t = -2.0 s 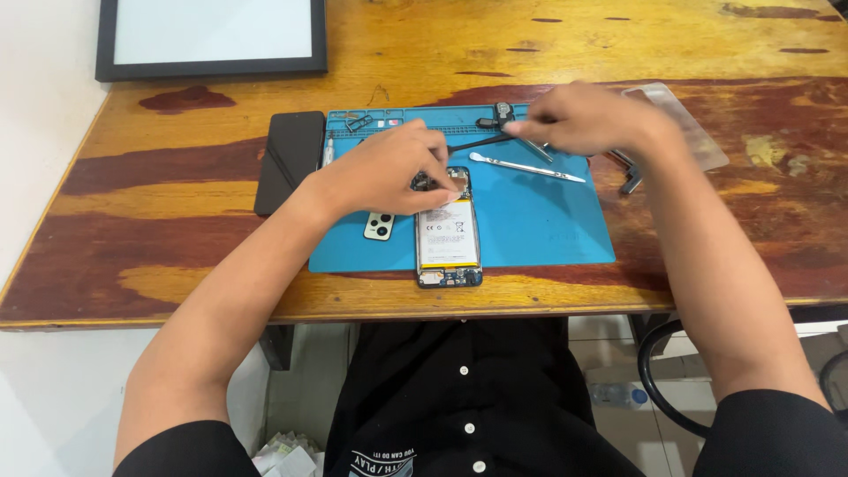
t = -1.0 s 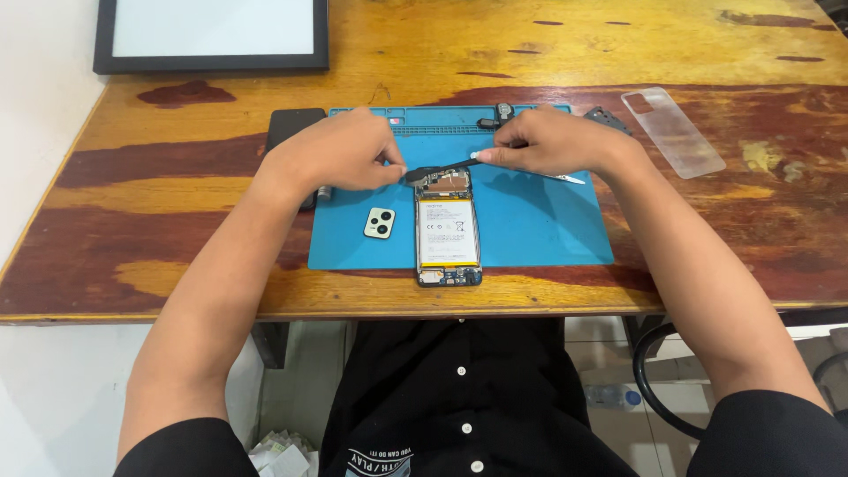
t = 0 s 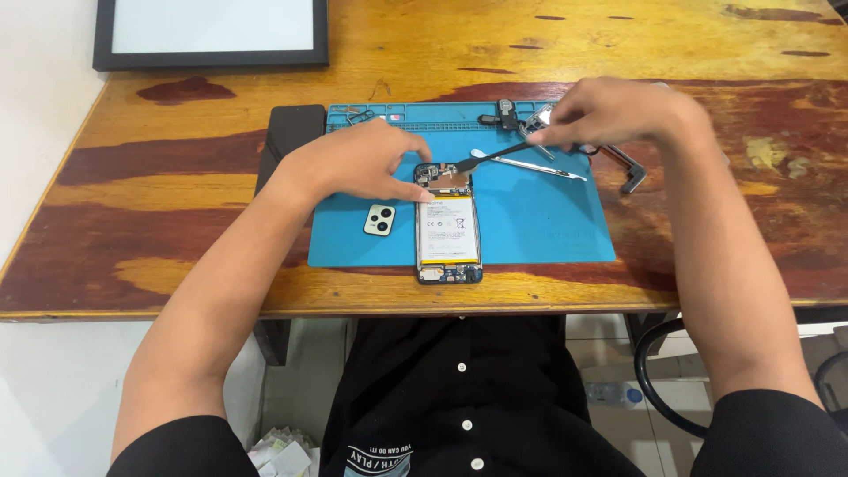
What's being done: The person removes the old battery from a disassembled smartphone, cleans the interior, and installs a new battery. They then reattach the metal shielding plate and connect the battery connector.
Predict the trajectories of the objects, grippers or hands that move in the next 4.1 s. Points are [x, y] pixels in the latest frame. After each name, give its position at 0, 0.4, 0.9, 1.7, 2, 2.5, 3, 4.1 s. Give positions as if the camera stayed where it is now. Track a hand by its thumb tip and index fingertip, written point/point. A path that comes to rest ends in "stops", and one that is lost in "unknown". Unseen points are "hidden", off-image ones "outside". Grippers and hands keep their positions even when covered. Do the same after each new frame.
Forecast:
black toothbrush: [519, 147] [488, 164] [554, 75] [516, 135] [515, 135] [509, 141] [509, 137] [491, 150]
left hand: [425, 203]/[426, 159] [442, 207]/[450, 160] [455, 218]/[472, 189] [462, 231]/[470, 196] [459, 228]/[471, 195] [459, 227]/[471, 196] [457, 227]/[469, 197] [462, 230]/[462, 207]
right hand: [533, 146]/[565, 147] [504, 162]/[531, 170] [578, 80]/[608, 101] [492, 181]/[483, 178] [489, 173]/[486, 168] [485, 179]/[483, 173] [487, 175]/[486, 172] [475, 197]/[474, 197]

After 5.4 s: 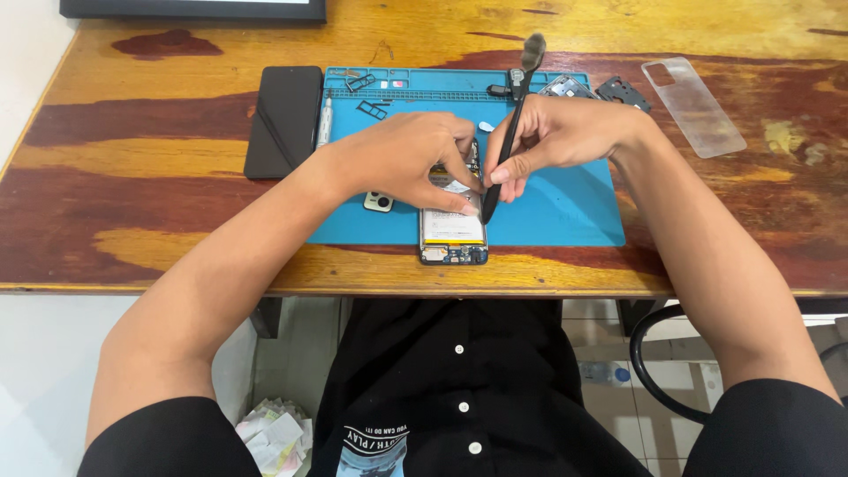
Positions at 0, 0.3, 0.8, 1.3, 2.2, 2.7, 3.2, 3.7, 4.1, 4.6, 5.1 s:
black toothbrush: [510, 135] [516, 136] [514, 153] [511, 160] [525, 157] [523, 157] [529, 107] [532, 105] [551, 92] [503, 107] [503, 107]
metal pry spudger: [486, 127] [486, 127] [486, 127] [486, 127] [486, 127] [486, 127] [486, 127] [486, 127] [486, 127] [534, 136] [513, 82]
left hand: [464, 217]/[470, 197] [464, 217]/[473, 196] [462, 217]/[472, 194] [461, 217]/[473, 196] [466, 218]/[478, 193] [469, 220]/[459, 181] [474, 235]/[485, 190] [480, 252]/[484, 231] [481, 265]/[476, 244] [471, 269]/[482, 241] [463, 243]/[473, 208]
right hand: [498, 179]/[490, 185] [508, 177]/[494, 183] [510, 195]/[496, 199] [504, 205]/[489, 209] [503, 215]/[485, 216] [486, 221]/[476, 222] [495, 145]/[507, 162] [503, 140]/[512, 156] [537, 111]/[545, 106] [534, 156]/[532, 126] [521, 110]/[528, 90]

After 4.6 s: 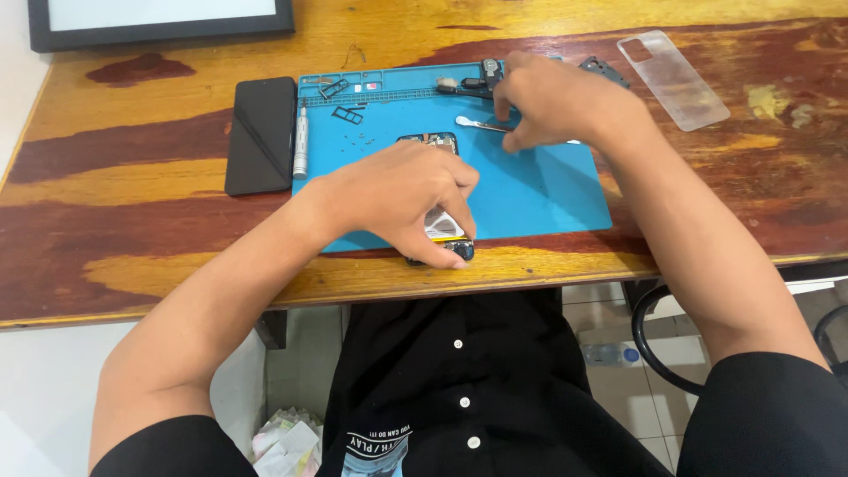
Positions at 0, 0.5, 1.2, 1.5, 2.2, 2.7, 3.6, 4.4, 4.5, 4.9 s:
metal pry spudger: [509, 130] [475, 80] [472, 99] [474, 98] [469, 103] [470, 108] [457, 129] [457, 124] [454, 120] [481, 128]
left hand: [456, 268]/[465, 240] [446, 243]/[453, 207] [433, 208]/[445, 170] [434, 208]/[449, 170] [437, 209]/[447, 169] [440, 210]/[449, 171] [434, 210]/[445, 170] [436, 210]/[449, 178] stops
right hand: [516, 149]/[511, 119] [494, 105]/[499, 85] [470, 90]/[474, 86] [476, 85]/[471, 82] [473, 85]/[466, 82] [475, 92]/[471, 84] [462, 111]/[457, 102] [461, 113]/[456, 102] [462, 113]/[462, 101] [487, 120]/[512, 107]

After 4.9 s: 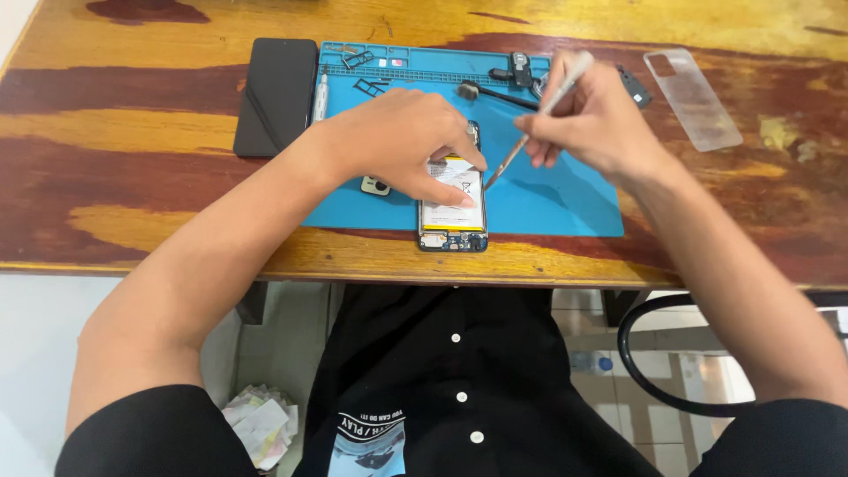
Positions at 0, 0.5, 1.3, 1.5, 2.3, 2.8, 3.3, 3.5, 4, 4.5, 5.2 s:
metal pry spudger: [538, 122] [545, 129] [547, 129] [547, 132] [546, 142] [544, 162] [546, 192] [544, 190] [540, 207] [546, 195] [558, 211]
left hand: [458, 205]/[475, 171] [461, 202]/[474, 172] [460, 204]/[473, 179] [463, 206]/[470, 184] [459, 219]/[464, 193] [452, 227]/[458, 188] [453, 206]/[456, 190] [457, 195]/[459, 187] [464, 204]/[465, 177] [467, 201]/[466, 175] [459, 204]/[463, 176]
right hand: [521, 116]/[550, 107] [535, 113]/[550, 110] [533, 113]/[547, 113] [529, 121]/[547, 118] [521, 133]/[547, 130] [508, 164]/[493, 184] [505, 193]/[493, 212] [502, 193]/[493, 212] [493, 206]/[492, 221] [480, 210]/[489, 222] [500, 228]/[486, 217]

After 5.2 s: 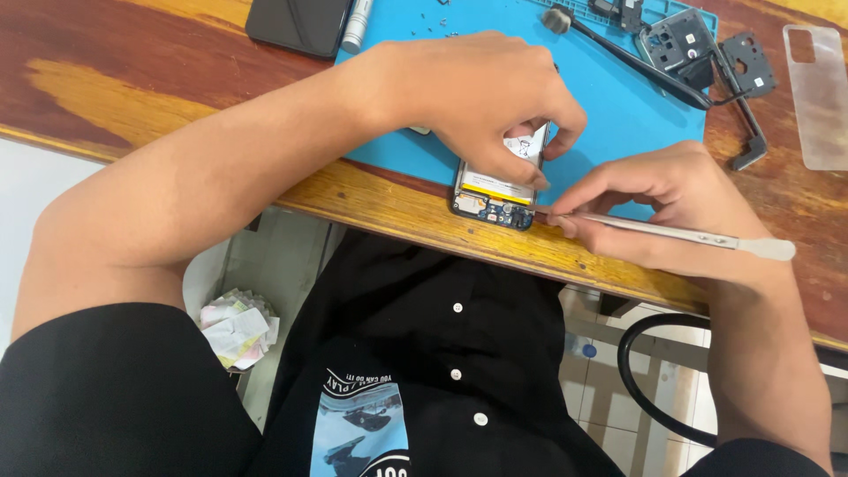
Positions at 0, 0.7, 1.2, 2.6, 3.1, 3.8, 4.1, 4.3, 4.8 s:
metal pry spudger: [659, 229] [658, 222] [660, 218] [658, 202] [637, 159] [631, 165] [643, 162] [640, 164] [636, 167]
left hand: [526, 185]/[540, 151] [526, 195]/[543, 149] [525, 196]/[542, 148] [497, 189]/[541, 148] stops
right hand: [574, 230]/[559, 210] [577, 224]/[562, 210] [573, 219]/[560, 206] [572, 209]/[559, 201] [545, 198]/[548, 183] [537, 194]/[534, 182] stops

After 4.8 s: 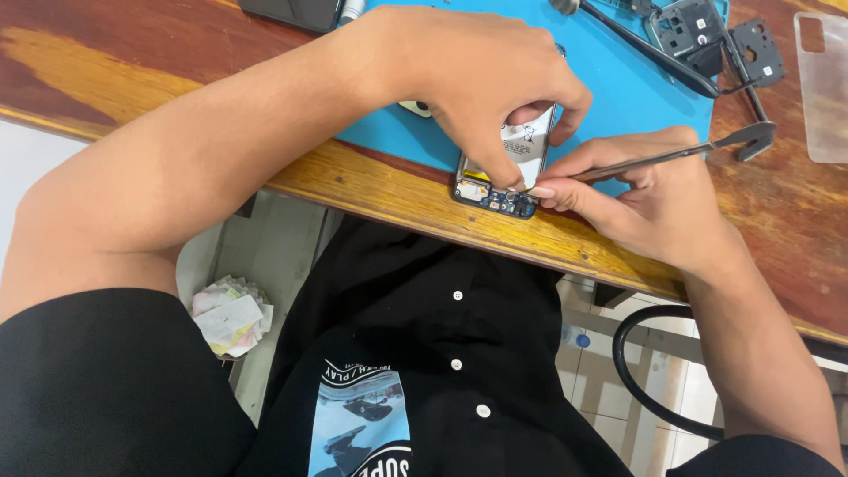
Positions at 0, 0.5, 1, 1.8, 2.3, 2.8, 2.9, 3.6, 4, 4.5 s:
metal pry spudger: [648, 160] [652, 166] [654, 168] [681, 147] [649, 166] [656, 161] [658, 160] [660, 153] [777, 156] [717, 28]
left hand: [497, 180]/[542, 135] [497, 185]/[547, 139] [497, 185]/[547, 138] [528, 102]/[529, 68] [523, 95]/[561, 69] [522, 99]/[551, 68] [523, 96]/[553, 71] [533, 104]/[554, 70] [535, 71]/[553, 31] [524, 77]/[561, 80]
right hand: [547, 186]/[546, 174] [554, 188]/[554, 180] [556, 190]/[556, 181] [632, 121]/[633, 113] [611, 144]/[608, 117] [627, 138]/[621, 117] [629, 138]/[623, 117] [637, 127]/[631, 109] [734, 94]/[715, 103] outside

